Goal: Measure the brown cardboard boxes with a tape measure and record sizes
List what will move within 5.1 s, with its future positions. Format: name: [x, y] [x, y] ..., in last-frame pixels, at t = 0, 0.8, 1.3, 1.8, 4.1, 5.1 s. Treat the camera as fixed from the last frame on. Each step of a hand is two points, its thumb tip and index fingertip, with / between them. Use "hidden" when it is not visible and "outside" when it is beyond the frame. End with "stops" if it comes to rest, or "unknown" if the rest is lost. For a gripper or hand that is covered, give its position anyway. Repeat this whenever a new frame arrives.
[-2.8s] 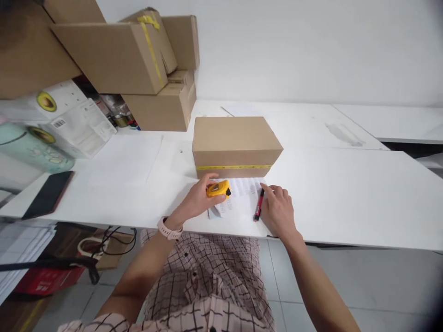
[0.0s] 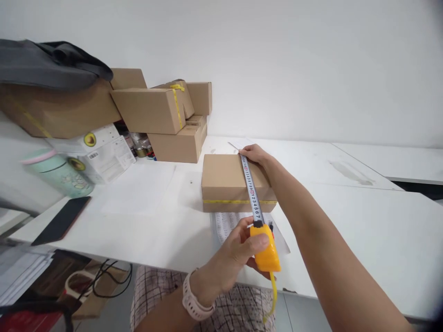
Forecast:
yellow tape measure: [264, 247] [215, 228] [198, 179] [236, 210] [249, 247] [240, 259]
left hand: [273, 237]/[266, 226] [224, 228]/[218, 208] [201, 170]/[201, 170] [243, 207]/[237, 196] [257, 255]/[249, 231] [249, 287]/[245, 248]
right hand: [239, 150]/[246, 154] [282, 143]/[270, 151] [263, 150]/[263, 160] unknown

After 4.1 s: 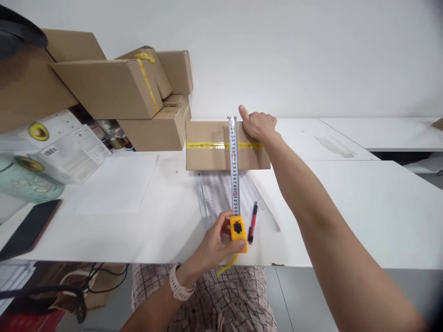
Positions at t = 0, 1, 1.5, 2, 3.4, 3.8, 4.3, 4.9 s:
yellow tape measure: [238, 233] [228, 250] [232, 250] [235, 265] [212, 214] stops
red and black pen: [253, 222] [253, 222] [253, 222] [258, 224] [271, 236] [261, 242] [268, 236] [277, 234]
left hand: [245, 242]/[237, 217] [239, 273]/[234, 235] [236, 272]/[223, 224] [236, 291]/[237, 246] [215, 236]/[223, 225] [218, 263]/[225, 248] [220, 261]/[227, 247] [230, 262]/[232, 244]

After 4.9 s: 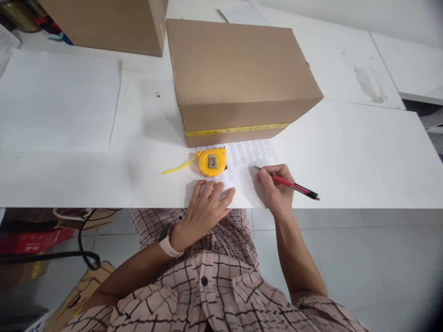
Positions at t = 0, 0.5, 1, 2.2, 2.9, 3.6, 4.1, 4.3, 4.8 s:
red and black pen: [289, 184] [270, 185] [268, 185] [266, 183] [267, 182] [268, 182] [268, 180] [268, 180] [306, 185]
left hand: [229, 204]/[233, 189] [230, 203]/[230, 189] [228, 203]/[230, 188] [228, 203]/[230, 188] [228, 203]/[230, 188] [228, 202]/[230, 188] [228, 203]/[230, 188] [227, 203]/[230, 188] [216, 191]/[213, 178]
right hand: [258, 170]/[263, 175] [239, 179]/[247, 187] [237, 179]/[245, 187] [238, 179]/[246, 187] [239, 178]/[248, 186] [240, 178]/[248, 186] [241, 176]/[248, 185] [241, 177]/[250, 186] [291, 154]/[285, 150]

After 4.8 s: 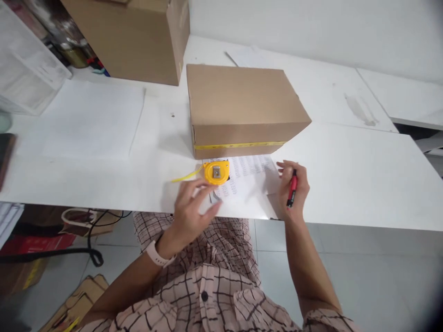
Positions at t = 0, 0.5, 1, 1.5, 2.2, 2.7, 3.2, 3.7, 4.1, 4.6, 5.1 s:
yellow tape measure: [217, 172] [216, 172] [214, 169] [237, 175] [167, 73] [172, 85] [170, 84] [200, 174] [264, 198] [273, 191] [263, 195]
red and black pen: [292, 188] [285, 161] [264, 170] stops
left hand: [220, 198]/[218, 185] [217, 174]/[209, 156] [222, 183]/[219, 163] [253, 197]/[249, 165] [171, 46]/[161, 58] [175, 59]/[168, 69] [173, 64]/[169, 75] [221, 184]/[214, 165] [321, 216]/[285, 179] [336, 192]/[293, 180] [302, 199]/[276, 179]
right hand: [288, 167]/[283, 164] [287, 159]/[282, 149] [278, 166]/[272, 154] [263, 162]/[259, 169] [318, 58]/[316, 77] [288, 77]/[287, 95] [289, 79]/[291, 94] [301, 42]/[297, 69] [260, 37]/[267, 61] [253, 47]/[263, 67] unknown

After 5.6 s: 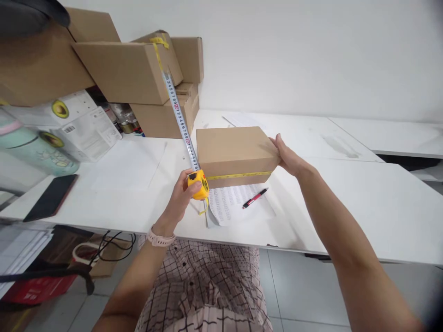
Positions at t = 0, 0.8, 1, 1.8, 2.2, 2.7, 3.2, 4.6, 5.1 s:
yellow tape measure: [198, 184] [181, 144] [181, 134] [229, 185] [230, 205] [224, 203] [222, 203] [226, 204] [208, 215]
brown cardboard box with yellow tape: [237, 156] [226, 143] [226, 134] [223, 129] [221, 129] [220, 129] [220, 129] [220, 131] [220, 145]
left hand: [202, 181]/[197, 173] [188, 133]/[180, 137] [188, 120]/[183, 126] [237, 177]/[229, 176] [238, 193]/[229, 190] [231, 195]/[226, 190] [227, 195]/[225, 189] [231, 198]/[227, 190] [216, 226]/[213, 204]
right hand: [277, 133]/[261, 142] [250, 103]/[252, 122] [247, 94]/[251, 109] [232, 95]/[242, 112] [228, 98]/[240, 111] [229, 99]/[240, 112] [232, 101]/[232, 110] [225, 102]/[234, 111] [231, 116]/[235, 125]

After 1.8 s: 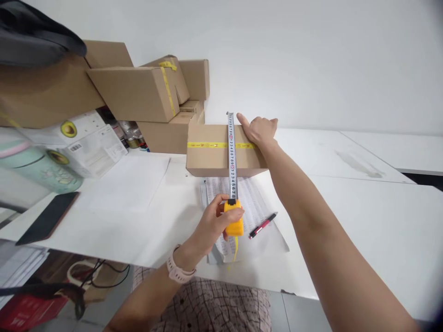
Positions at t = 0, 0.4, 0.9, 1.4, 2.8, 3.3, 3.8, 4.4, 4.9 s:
yellow tape measure: [233, 218] [235, 237] [227, 234] [226, 234] [230, 237] [209, 252] [217, 268] [202, 299] [206, 275]
brown cardboard box with yellow tape: [227, 149] [226, 149] [225, 149] [224, 149] [224, 150] [224, 166] [226, 176] stops
left hand: [242, 209]/[234, 204] [244, 229]/[234, 219] [236, 230]/[230, 218] [231, 228]/[229, 217] [236, 234]/[232, 219] [218, 267]/[215, 234] [223, 293]/[222, 248] [212, 327]/[221, 271] [213, 297]/[209, 238]
right hand: [237, 114]/[248, 130] [233, 117]/[246, 129] [234, 118]/[246, 129] [237, 120]/[238, 128] [230, 120]/[240, 129] [237, 137]/[240, 145] [301, 136]/[265, 143] [356, 212]/[331, 229] [226, 265]/[226, 271]

